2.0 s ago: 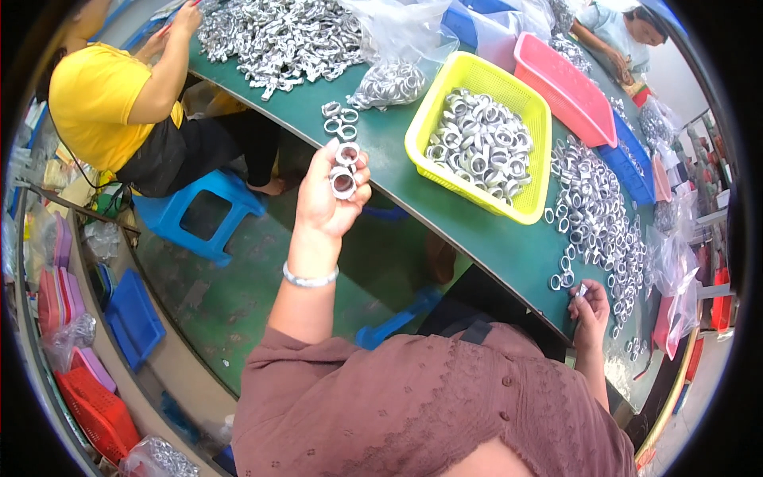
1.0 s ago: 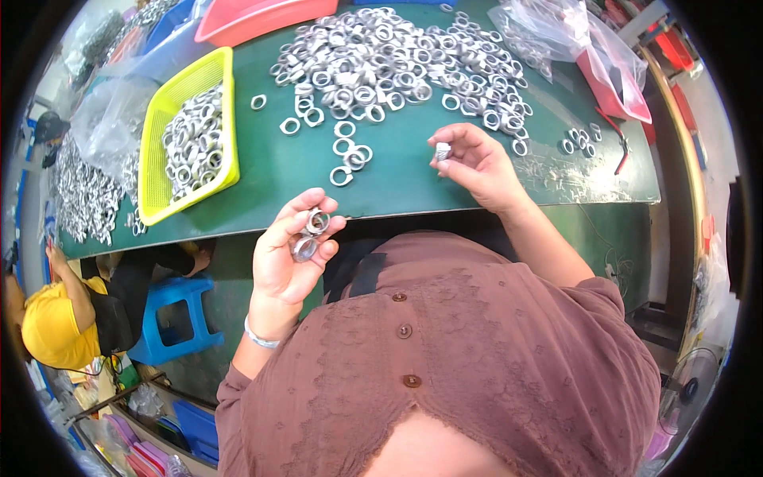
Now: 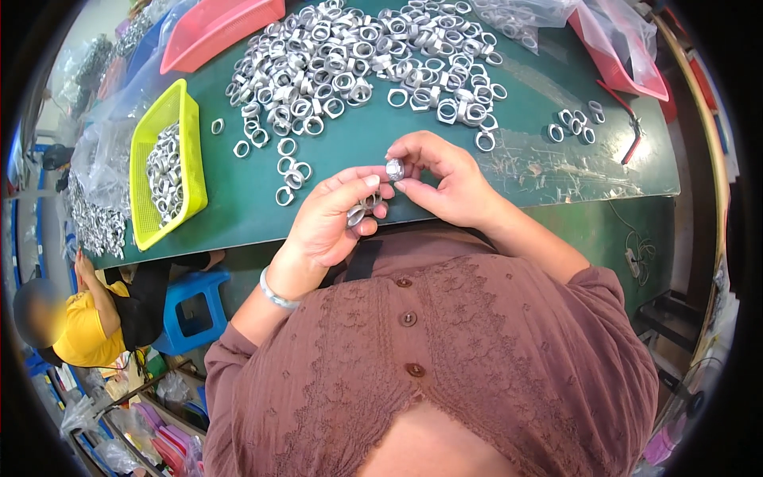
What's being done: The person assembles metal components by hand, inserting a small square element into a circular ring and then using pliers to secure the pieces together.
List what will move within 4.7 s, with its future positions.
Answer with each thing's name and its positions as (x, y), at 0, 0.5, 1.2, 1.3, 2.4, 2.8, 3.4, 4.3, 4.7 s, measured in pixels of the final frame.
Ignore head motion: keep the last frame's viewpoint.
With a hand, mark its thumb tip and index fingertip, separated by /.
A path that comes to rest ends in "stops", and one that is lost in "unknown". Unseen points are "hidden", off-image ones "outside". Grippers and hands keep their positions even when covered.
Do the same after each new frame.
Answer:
handful of silver metal rings: (362, 209) (365, 206) (370, 201) (370, 201) (351, 184) (348, 187) (349, 196) (348, 205) (352, 205)
silver metal ring: (395, 169) (393, 166) (390, 167) (390, 167) (398, 162) (428, 142) (411, 165) (416, 166) (417, 166)
silver metal ring: hidden hidden hidden hidden hidden (361, 174) (367, 173) (370, 163) (373, 163)
left hand: (369, 176)/(387, 173) (380, 169)/(386, 167) (373, 164)/(394, 168) (373, 164)/(393, 168) (382, 179)/(380, 162) (325, 147)/(372, 143) (331, 153)/(372, 148) (353, 158)/(369, 166) (361, 160)/(369, 168)
right hand: (403, 183)/(395, 154) (400, 178)/(391, 149) (398, 182)/(391, 148) (399, 182)/(391, 149) (408, 166)/(398, 156) (433, 147)/(420, 131) (382, 184)/(364, 160) (381, 179)/(371, 154) (381, 175)/(370, 151)

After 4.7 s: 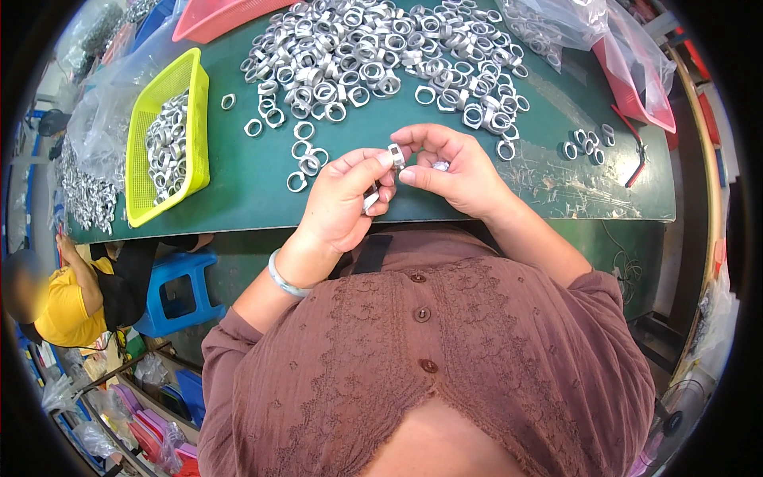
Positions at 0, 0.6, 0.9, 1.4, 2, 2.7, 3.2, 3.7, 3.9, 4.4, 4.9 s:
handful of silver metal rings: (371, 198) (365, 182) (365, 182) (370, 191) (374, 203) (353, 186) (360, 182) (368, 180) (369, 177) (372, 175) (344, 198)
silver metal ring: (441, 166) (444, 169) (444, 170) (445, 167) (446, 172) (449, 174) (449, 167) (441, 172) (438, 173) (428, 178) (434, 169)
silver metal ring: (397, 157) (401, 162) (401, 162) (403, 157) (402, 165) (404, 166) (406, 156) (395, 163) (391, 166) (381, 173) hidden
left hand: (386, 154)/(391, 162) (402, 179)/(403, 168) (402, 178)/(403, 167) (393, 163)/(400, 158) (386, 162)/(400, 157) (388, 171)/(396, 158) (347, 139)/(383, 143) (342, 136)/(392, 139) (339, 135)/(390, 138) (338, 137)/(389, 141) (329, 176)/(351, 164)
right hand: (404, 171)/(395, 145) (413, 178)/(406, 149) (412, 180)/(404, 149) (410, 175)/(406, 145) (410, 176)/(402, 150) (412, 179)/(404, 155) (412, 172)/(407, 145) (407, 180)/(401, 148) (392, 200)/(382, 160) (392, 188)/(385, 160) (394, 181)/(385, 145)

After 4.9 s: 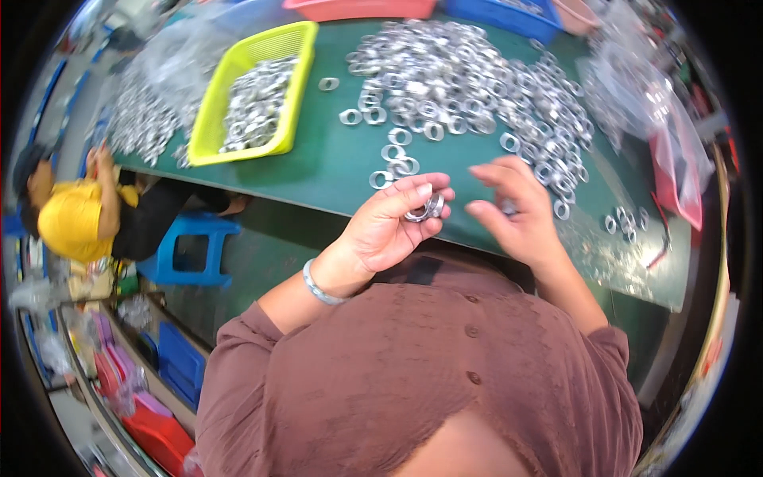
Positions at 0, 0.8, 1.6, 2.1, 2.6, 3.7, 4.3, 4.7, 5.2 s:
handful of silver metal rings: (423, 209) (183, 174) (197, 161) stops
left hand: (421, 185)/(439, 181) (192, 158)/(187, 153) (221, 153)/(186, 137) (218, 161)/(199, 154) (227, 144)/(218, 124) (211, 159)/(194, 156) (206, 163)/(189, 160) stops
right hand: (472, 207)/(476, 174) (497, 199)/(495, 187) (505, 195)/(504, 184) stops

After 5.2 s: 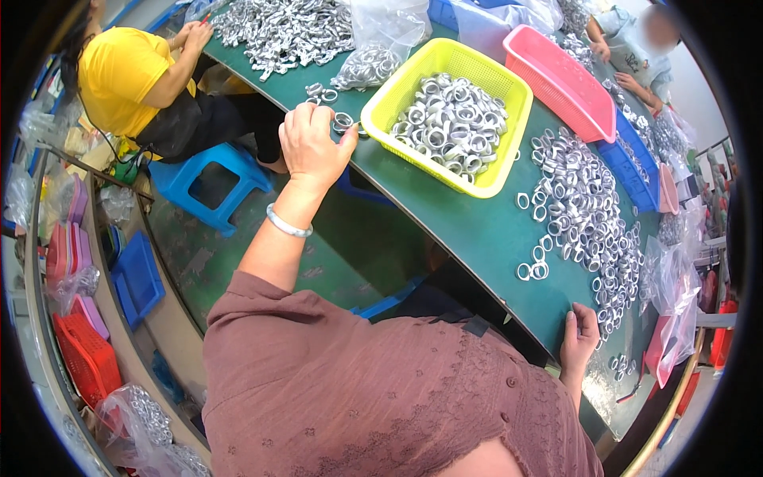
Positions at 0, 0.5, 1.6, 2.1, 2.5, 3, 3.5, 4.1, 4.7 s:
silver metal ring: hidden hidden (343, 125) (347, 140) stops
left hand: (349, 128)/(331, 115) (352, 114)/(334, 106) (340, 137)/(337, 119) (341, 142)/(338, 131) (343, 143)/(341, 134) (343, 141)/(340, 131) (364, 138)/(356, 120) (350, 148)/(349, 124) (350, 150)/(345, 117)

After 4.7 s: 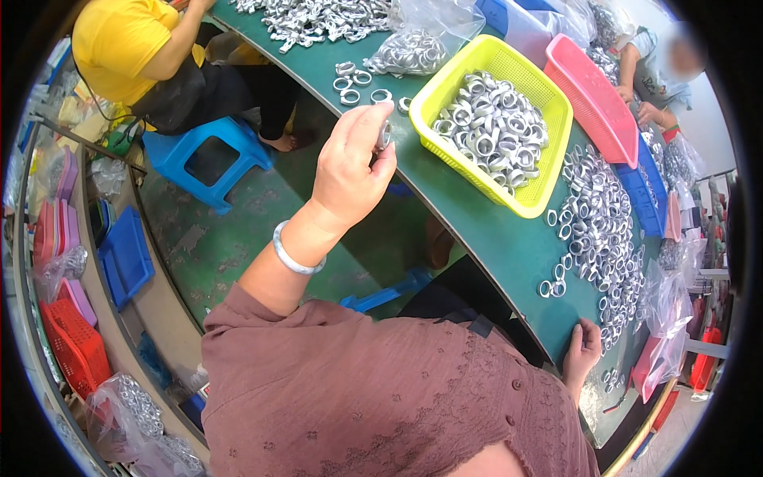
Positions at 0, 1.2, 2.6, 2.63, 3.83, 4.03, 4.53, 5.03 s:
silver metal ring: (384, 135) hidden (381, 118) (382, 118) (375, 90) (502, 213) (569, 344) (584, 333)
left hand: (388, 144)/(392, 108) (401, 107)/(404, 91) (385, 137)/(381, 104) (383, 132)/(382, 103) (382, 75)/(393, 64) (511, 207)/(519, 189) (572, 345)/(576, 334) (577, 346)/(592, 331)
right hand: (579, 327)/(580, 322) (580, 327)/(580, 322) (578, 328)/(579, 323) (578, 328)/(579, 323) (558, 324)/(563, 315) (562, 333)/(574, 323) (604, 408)/(619, 390) (608, 410)/(625, 379)

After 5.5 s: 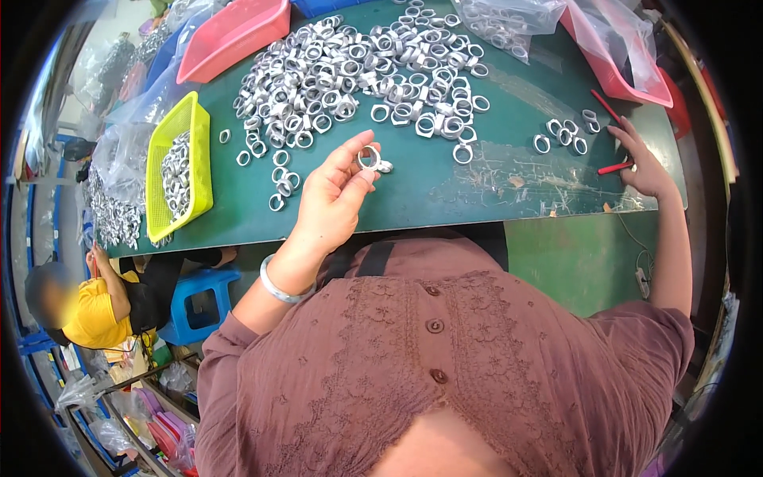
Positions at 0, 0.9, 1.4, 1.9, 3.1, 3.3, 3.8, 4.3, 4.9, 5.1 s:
red-handled pliers: (622, 143) (633, 159) (569, 168) (274, 220) (208, 269) (189, 289) (174, 308) stops
silver metal ring: (368, 159) (362, 163) (344, 178) (283, 219) (238, 261) (216, 284) (200, 303) stops
left hand: (371, 176)/(369, 137) (369, 183)/(356, 135) (349, 200)/(343, 152) (281, 234)/(287, 197) (237, 272)/(240, 243) (214, 294)/(220, 271) (199, 313)/(204, 290) (193, 310)/(198, 289) (200, 304)/(207, 287) (195, 305)/(204, 285)
right hand: (631, 166)/(616, 126) (644, 174)/(635, 145) (596, 167)/(565, 83) (311, 234)/(285, 121) (245, 266)/(185, 229) (218, 286)/(171, 246) (201, 304)/(160, 282) (191, 301)/(158, 271) (198, 299)/(163, 281) (201, 301)/(163, 286)

